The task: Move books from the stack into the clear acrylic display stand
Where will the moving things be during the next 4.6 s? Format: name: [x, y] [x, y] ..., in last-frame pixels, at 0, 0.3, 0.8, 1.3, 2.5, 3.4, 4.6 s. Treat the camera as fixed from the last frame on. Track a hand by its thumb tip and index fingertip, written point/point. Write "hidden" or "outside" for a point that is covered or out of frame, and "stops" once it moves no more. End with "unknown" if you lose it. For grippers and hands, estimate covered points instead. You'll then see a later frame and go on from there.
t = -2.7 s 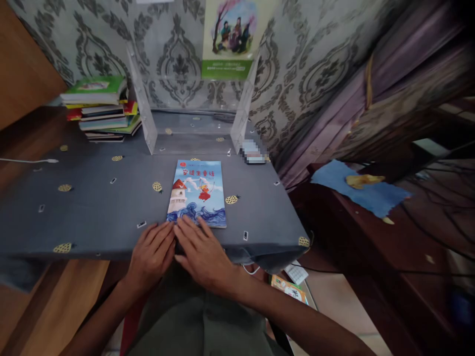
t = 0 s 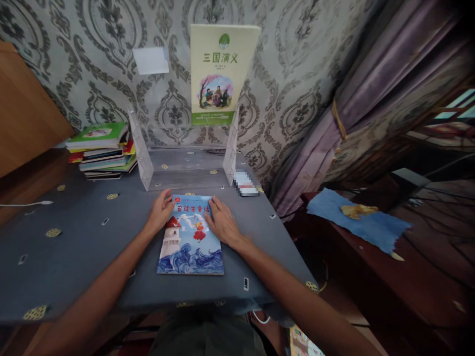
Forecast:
blue illustrated fairy tale book: [191, 232] [190, 234] [192, 231] [198, 200] [204, 199] [205, 195] [204, 192]
left hand: [175, 200]/[173, 190] [172, 200]/[169, 194] [177, 198]/[177, 192] [180, 174]/[176, 169] [200, 201]/[192, 197] unknown
right hand: [205, 212]/[207, 201] [205, 213]/[207, 200] [208, 207]/[215, 191] [215, 193]/[208, 189] [223, 210]/[225, 192] [226, 203]/[224, 199] [229, 203]/[224, 198]

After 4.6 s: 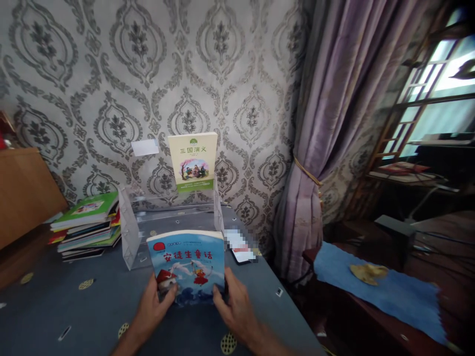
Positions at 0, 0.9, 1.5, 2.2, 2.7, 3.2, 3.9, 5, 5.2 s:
blue illustrated fairy tale book: [189, 271] [188, 270] [185, 267] [191, 250] [195, 225] [195, 187] [200, 159] [187, 150] [187, 147]
left hand: [179, 284]/[171, 273] [174, 283]/[170, 277] [172, 283]/[170, 280] [178, 260]/[169, 282] [177, 236]/[168, 254] [178, 197]/[173, 199] [180, 170]/[173, 161] unknown
right hand: [217, 284]/[210, 278] [217, 280]/[211, 274] [217, 279]/[210, 270] [219, 261]/[215, 261] [218, 234]/[216, 236] [216, 197]/[216, 194] [215, 165]/[216, 155] [211, 161]/[210, 147] [211, 158]/[209, 149]

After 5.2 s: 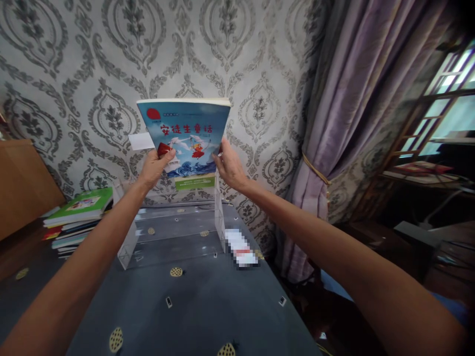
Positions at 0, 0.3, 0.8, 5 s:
left hand: [176, 151]/[167, 160] [179, 148]/[167, 157] [181, 144]/[174, 148] unknown

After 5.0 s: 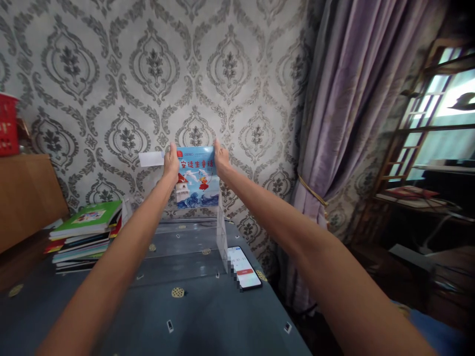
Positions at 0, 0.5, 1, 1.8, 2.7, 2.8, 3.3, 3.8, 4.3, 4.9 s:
bright green book with cover picture: [88, 219] [88, 219] [88, 219] [88, 219] [88, 219] [88, 219] [86, 219] [86, 218] [82, 223] [81, 225]

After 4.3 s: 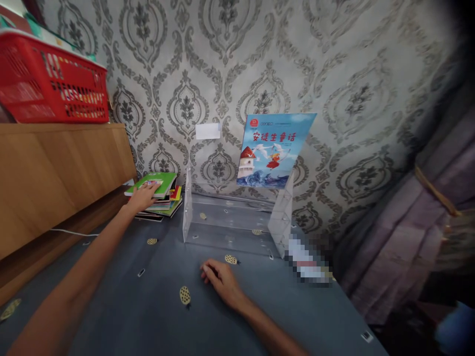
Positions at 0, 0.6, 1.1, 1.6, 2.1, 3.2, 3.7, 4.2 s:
bright green book with cover picture: [152, 185] [153, 186] [150, 191] [148, 208] [150, 253] hidden hidden [199, 311]
left hand: [156, 198]/[160, 184] [153, 204]/[160, 190] [153, 209]/[160, 194] [157, 230]/[159, 213] [167, 274]/[162, 269] unknown
right hand: [202, 265]/[202, 276] [201, 265]/[201, 276] [202, 266]/[201, 277] [202, 268]/[201, 279] [203, 270]/[202, 279] [276, 282]/[275, 290] [275, 282]/[272, 290] [276, 278]/[274, 288]

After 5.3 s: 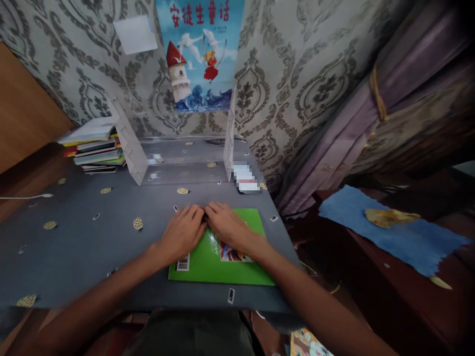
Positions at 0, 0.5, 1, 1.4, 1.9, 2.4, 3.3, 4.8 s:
bright green book with cover picture: [221, 245] [216, 235] [216, 235] [216, 235] [216, 235] [218, 239] [222, 239] [212, 242]
left hand: [202, 221]/[202, 219] [202, 222]/[206, 213] [200, 220]/[204, 213] [194, 219]/[203, 211] [200, 224]/[207, 214] [207, 232]/[214, 218] [197, 255]/[206, 234] [184, 202]/[189, 189]
right hand: [207, 214]/[204, 215] [214, 219]/[203, 214] [206, 212]/[199, 209] [218, 220]/[216, 205] [223, 227]/[223, 209] [224, 229]/[226, 209] [237, 233]/[241, 213] [183, 215]/[181, 201]

